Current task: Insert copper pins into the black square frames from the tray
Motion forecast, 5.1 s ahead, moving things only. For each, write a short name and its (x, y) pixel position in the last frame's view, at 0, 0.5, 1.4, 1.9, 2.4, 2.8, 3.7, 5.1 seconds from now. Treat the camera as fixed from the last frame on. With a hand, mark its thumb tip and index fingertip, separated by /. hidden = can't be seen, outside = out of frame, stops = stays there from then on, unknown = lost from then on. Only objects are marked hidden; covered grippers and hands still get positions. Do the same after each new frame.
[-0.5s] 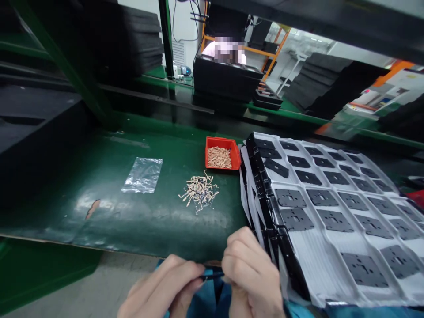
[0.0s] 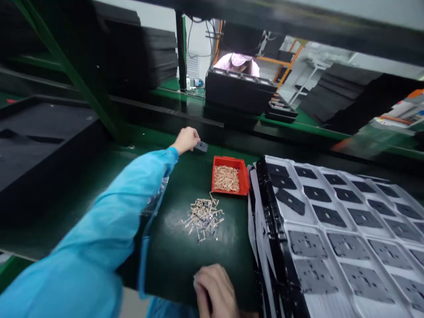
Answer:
black square frame: (201, 146) (211, 148) (211, 148) (211, 148) (211, 148) (211, 148) (211, 148) hidden
copper pin: hidden hidden hidden hidden hidden (200, 243) (200, 215) outside
left hand: (205, 137)/(200, 139) (195, 173)/(193, 171) (180, 212)/(190, 220) (179, 251)/(184, 260) (183, 242)/(189, 252) (188, 253)/(197, 241) (188, 217)/(195, 217) (312, 205)/(312, 192)

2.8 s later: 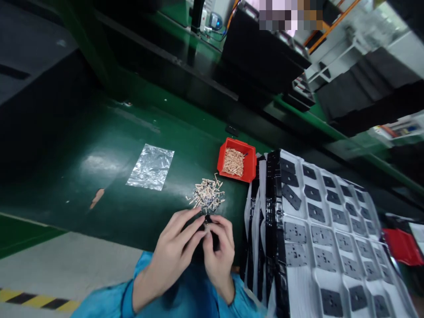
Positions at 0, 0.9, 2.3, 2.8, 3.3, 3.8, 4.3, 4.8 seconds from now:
black square frame: (291, 197) (291, 197) (294, 197) (376, 276) (375, 284) (373, 285) (383, 293) outside
copper pin: (207, 221) (211, 198) outside outside outside outside outside hidden
left hand: (198, 230)/(207, 220) (199, 199)/(207, 201) (311, 204)/(315, 192) outside/(414, 295) outside/(390, 287) (415, 314)/(398, 299) outside outside
right hand: (210, 232)/(204, 229) (209, 216)/(204, 206) outside outside outside outside outside outside

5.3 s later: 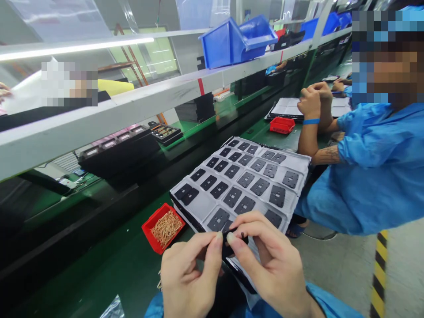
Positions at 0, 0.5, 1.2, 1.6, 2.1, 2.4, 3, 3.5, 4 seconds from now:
black square frame: (228, 242) (220, 238) (221, 241) (224, 239) (217, 236) (215, 245) (211, 254) (206, 260) (221, 265)
left hand: (218, 237)/(227, 242) (212, 230)/(222, 238) (213, 228)/(223, 236) (211, 231)/(222, 235) (199, 228)/(209, 238) (199, 230)/(207, 248) (196, 238)/(210, 249) (223, 242)/(205, 258) (210, 251)/(219, 257)
right hand: (234, 238)/(234, 243) (229, 235)/(226, 239) (232, 237)/(227, 242) (235, 241)/(226, 242) (245, 235)/(243, 227) (233, 241)/(232, 246) (230, 243)/(233, 259) (232, 261)/(231, 276) (248, 249)/(232, 255)

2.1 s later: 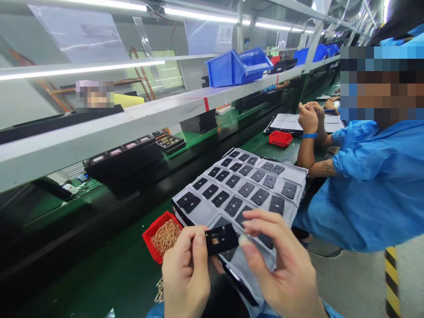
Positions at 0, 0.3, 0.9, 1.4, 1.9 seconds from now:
black square frame: (221, 239) (219, 247) (216, 254) (211, 260) (224, 265)
left hand: (204, 230)/(213, 242) (205, 231)/(211, 251) (204, 236)/(214, 251) (227, 242)/(209, 260) (215, 250)/(223, 260)
right hand: (246, 238)/(245, 230) (235, 243)/(235, 247) (233, 245)/(236, 260) (234, 262)/(234, 275) (250, 252)/(235, 255)

